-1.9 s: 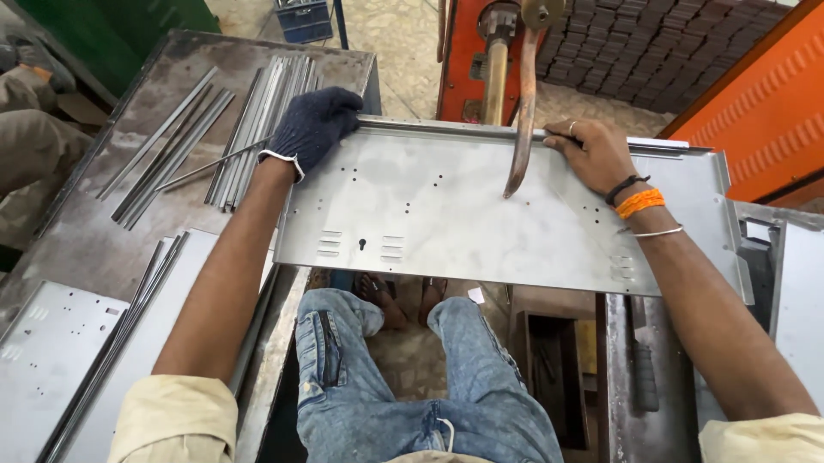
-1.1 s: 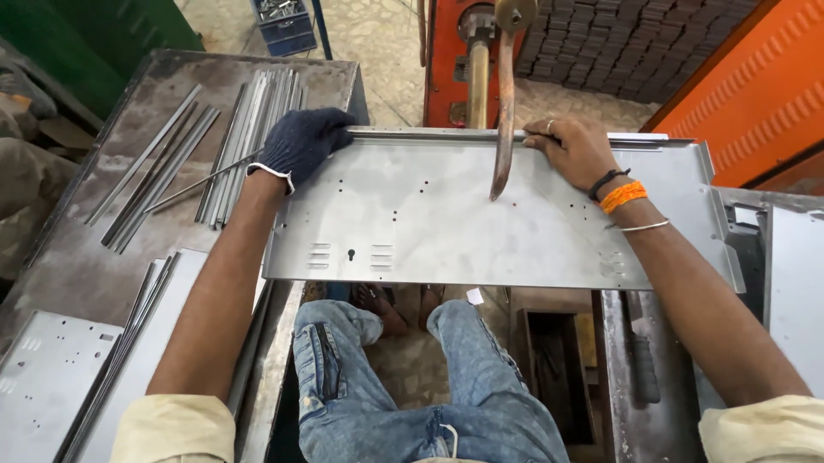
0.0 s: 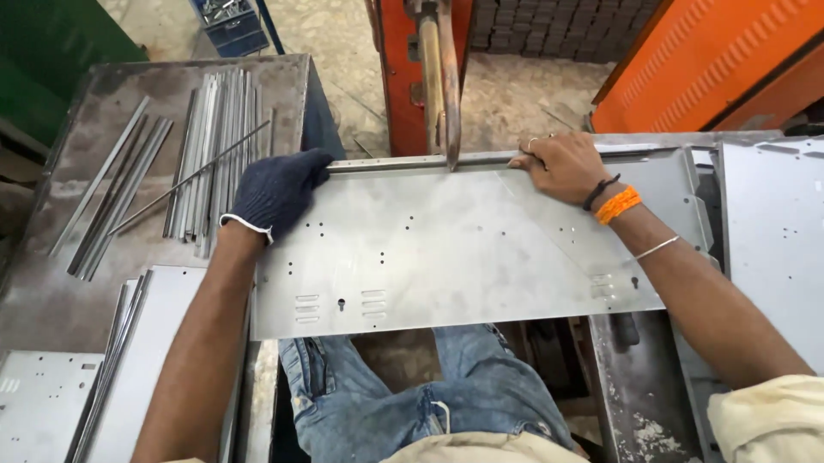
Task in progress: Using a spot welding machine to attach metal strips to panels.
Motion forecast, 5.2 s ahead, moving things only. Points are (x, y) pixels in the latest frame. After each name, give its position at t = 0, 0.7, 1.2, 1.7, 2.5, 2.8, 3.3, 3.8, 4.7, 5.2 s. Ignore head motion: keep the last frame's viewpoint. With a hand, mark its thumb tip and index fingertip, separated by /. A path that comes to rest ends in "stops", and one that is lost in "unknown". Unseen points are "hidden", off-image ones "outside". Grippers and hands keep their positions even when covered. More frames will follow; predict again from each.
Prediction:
perforated sheet metal panel: (479, 240) (539, 239) (544, 248) (575, 228) (613, 241) (537, 229) (421, 238) (388, 247) (300, 271) (307, 278)
long metal spacer bar: (489, 157) (551, 154) (550, 163) (576, 145) (614, 158) (532, 146) (427, 157) (383, 160) (308, 174) (302, 186)
thin metal strip: (489, 163) (544, 160) (543, 170) (569, 151) (607, 165) (526, 153) (427, 163) (390, 165) (311, 181) (305, 193)
left hand: (316, 177)/(328, 161) (379, 166)/(384, 156) (380, 167)/(388, 154) (408, 156)/(408, 148) (427, 128)/(433, 131) (384, 163)/(371, 158) (282, 173)/(264, 158) (423, 168)/(408, 165) (358, 179)/(318, 189) (351, 186)/(315, 193)
right hand: (517, 159)/(536, 162) (556, 166)/(604, 163) (556, 165)/(603, 166) (561, 155)/(594, 147) (606, 167)/(633, 164) (542, 160)/(564, 149) (515, 156)/(535, 157) (485, 157)/(507, 161) (484, 159)/(487, 154) (478, 167)/(479, 162)

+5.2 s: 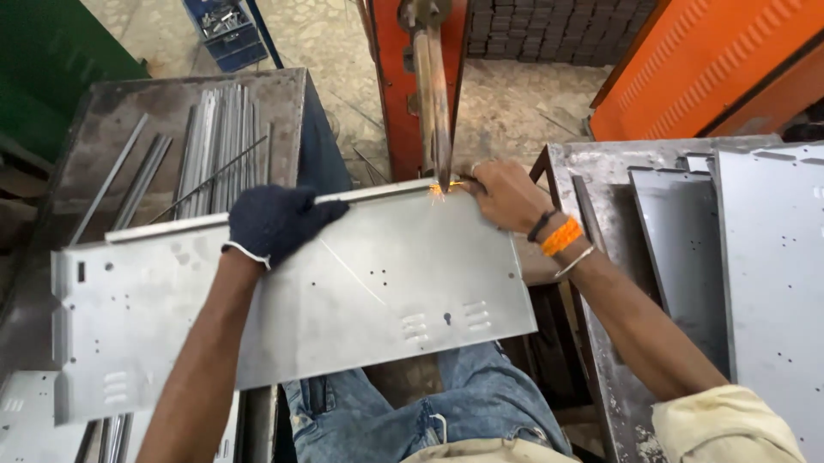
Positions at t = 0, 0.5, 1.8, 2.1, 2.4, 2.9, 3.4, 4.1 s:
perforated sheet metal panel: (299, 298) (321, 331) (366, 365) (365, 367) (365, 369) (382, 358) (356, 362) outside
long metal spacer bar: (294, 207) (322, 242) (373, 297) (372, 297) (369, 301) (400, 295) (596, 273) (439, 308)
thin metal strip: (296, 213) (324, 247) (373, 301) (372, 301) (369, 305) (380, 298) (347, 301) (96, 428)
left hand: (342, 206)/(307, 213) (369, 244)/(333, 249) (403, 322)/(377, 300) (401, 322)/(375, 301) (402, 324)/(377, 301) (404, 311)/(388, 295) (365, 301)/(351, 298) (84, 442)/(69, 440)
right hand: (469, 185)/(470, 179) (480, 230)/(477, 203) (476, 308)/(479, 274) (476, 306)/(478, 272) (444, 302)/(453, 275) (451, 298)/(450, 288) (637, 288)/(651, 278) (487, 329)/(495, 321)

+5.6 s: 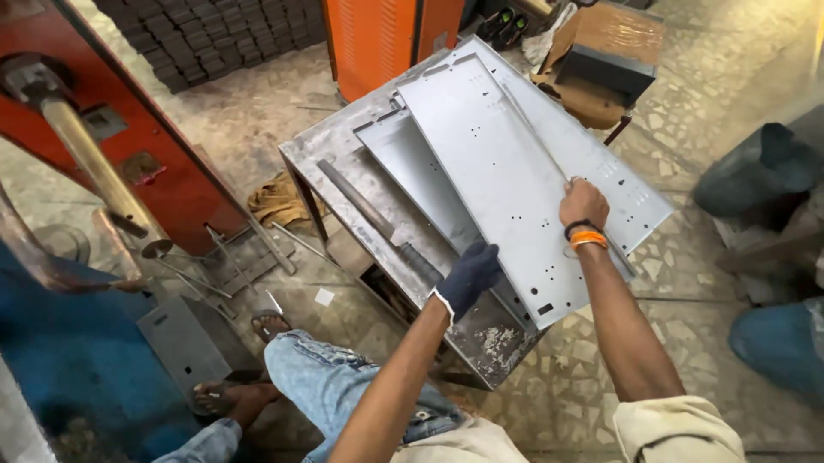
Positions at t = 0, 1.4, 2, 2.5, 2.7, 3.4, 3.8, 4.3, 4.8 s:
perforated sheet metal panel: (500, 186) (1, 404) outside (40, 322) (1, 365) outside outside (11, 340) (49, 316)
long metal spacer bar: (566, 180) (205, 158) (90, 225) (72, 203) (80, 201) (80, 209) (84, 203) (92, 201) (95, 191)
left hand: (494, 248)/(496, 243) (49, 416)/(34, 385) outside outside outside outside outside outside unknown
right hand: (572, 183)/(575, 182) (305, 204)/(304, 214) (120, 208)/(133, 190) (122, 178)/(140, 168) (141, 191)/(121, 183) (145, 201)/(126, 191) (154, 194)/(138, 184) (121, 194)/(119, 180) (121, 179)/(113, 168)

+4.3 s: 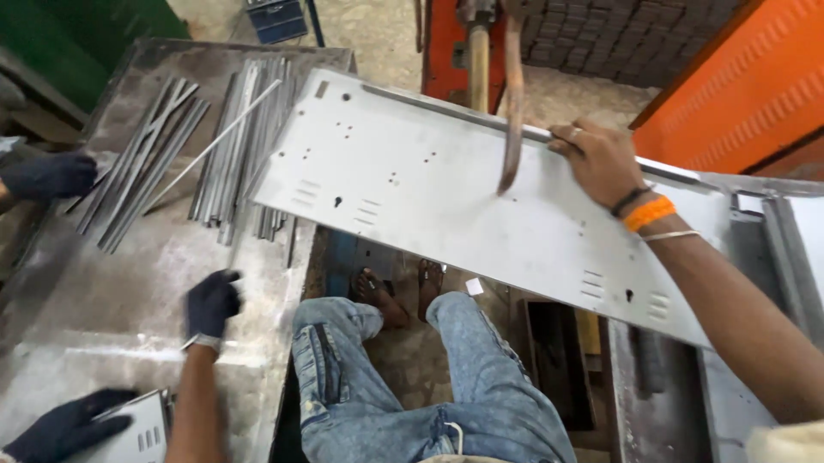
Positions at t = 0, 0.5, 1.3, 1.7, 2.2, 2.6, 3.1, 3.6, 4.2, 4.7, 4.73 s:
perforated sheet metal panel: (496, 206) (486, 197) (500, 199) (494, 200) (493, 200) (492, 202) (492, 199) (492, 202) (502, 199) (514, 270) (515, 275)
long metal spacer bar: (528, 131) (525, 123) (528, 117) (521, 119) (513, 119) (504, 118) (500, 117) (503, 117) (510, 119) (533, 179) (535, 184)
thin metal strip: (251, 206) (334, 182) (528, 126) (525, 126) (514, 125) (509, 124) (503, 123) (507, 124) (514, 124) (533, 186) (534, 191)
right hand: (553, 141)/(556, 130) (552, 129)/(547, 115) (535, 134)/(534, 121) (544, 127)/(539, 117) (542, 122)/(544, 123) (532, 123)/(536, 125) (538, 125)/(539, 125) (538, 123)/(541, 126) (534, 124)/(548, 130) (553, 188)/(576, 201) (553, 187)/(576, 199)

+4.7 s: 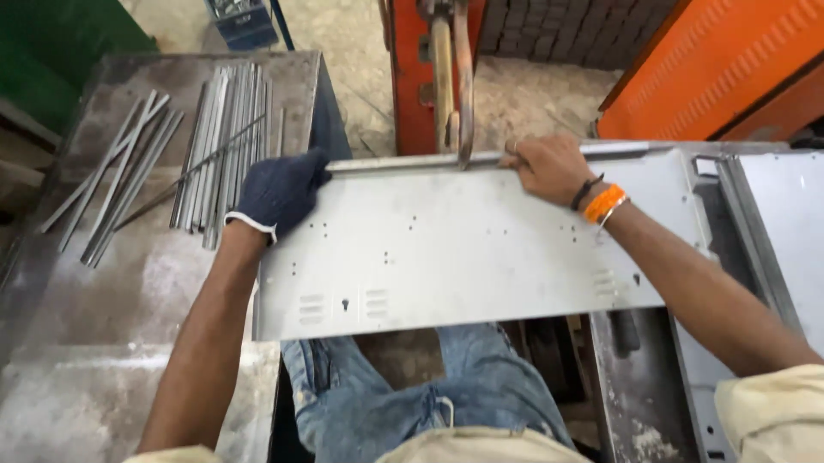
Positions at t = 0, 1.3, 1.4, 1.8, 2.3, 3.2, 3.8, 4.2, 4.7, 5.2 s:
perforated sheet metal panel: (479, 244) (553, 238) (560, 239) (620, 242) (603, 234) (402, 240) (369, 249) (372, 250) (337, 248) (297, 265)
long metal spacer bar: (489, 157) (561, 154) (564, 154) (616, 156) (619, 145) (411, 152) (379, 157) (377, 161) (341, 159) (305, 176)
thin metal strip: (489, 163) (560, 160) (564, 160) (616, 162) (615, 151) (413, 159) (380, 164) (378, 168) (343, 165) (307, 183)
left hand: (322, 176)/(322, 168) (394, 162)/(390, 158) (403, 158)/(394, 155) (437, 115)/(450, 135) (444, 133)/(448, 129) (400, 172)/(393, 143) (424, 164)/(397, 165) (424, 171)/(391, 174) (392, 165)/(362, 170) (340, 183)/(318, 181)
right hand: (507, 159)/(529, 169) (561, 164)/(588, 170) (563, 162)/(595, 167) (621, 162)/(664, 176) (620, 154)/(648, 166) (491, 159)/(518, 167) (506, 159)/(521, 159) (508, 159)/(514, 162) (511, 157)/(506, 147) (501, 172)/(481, 157)

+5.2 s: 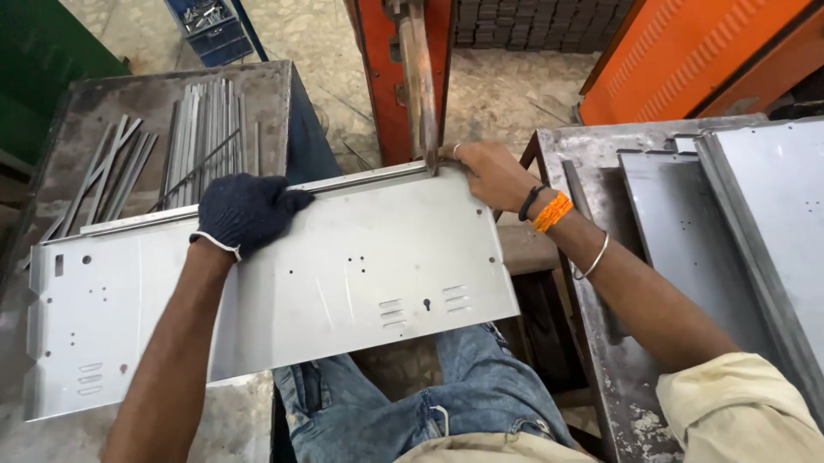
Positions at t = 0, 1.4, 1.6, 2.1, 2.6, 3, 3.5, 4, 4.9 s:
perforated sheet metal panel: (273, 286) (365, 345) (366, 346) (358, 347) (213, 402) (190, 458) (190, 458) hidden hidden
perforated sheet metal panel: (775, 231) (775, 231) (775, 231) (775, 231) (775, 231) (775, 231) (775, 231) (775, 231) outside
long metal spacer bar: (270, 195) (367, 286) (360, 290) (432, 276) (555, 294) (460, 307) (507, 284) (768, 281) (808, 259)
thin metal strip: (273, 202) (368, 290) (361, 292) (349, 290) (132, 410) hidden hidden hidden hidden
left hand: (307, 199)/(286, 199) (393, 300)/(373, 286) (392, 299)/(371, 286) (379, 295)/(363, 282) (157, 336)/(156, 343) (91, 417)/(75, 417) (505, 291)/(510, 285) (621, 317)/(623, 311) (656, 330)/(658, 329)
right hand: (470, 173)/(449, 159) (465, 283)/(470, 252) (454, 281)/(457, 260) (470, 273)/(468, 267) (573, 309)/(582, 303) (480, 319)/(483, 315) (525, 323)/(545, 316) (772, 294)/(776, 280) (786, 270)/(804, 270)

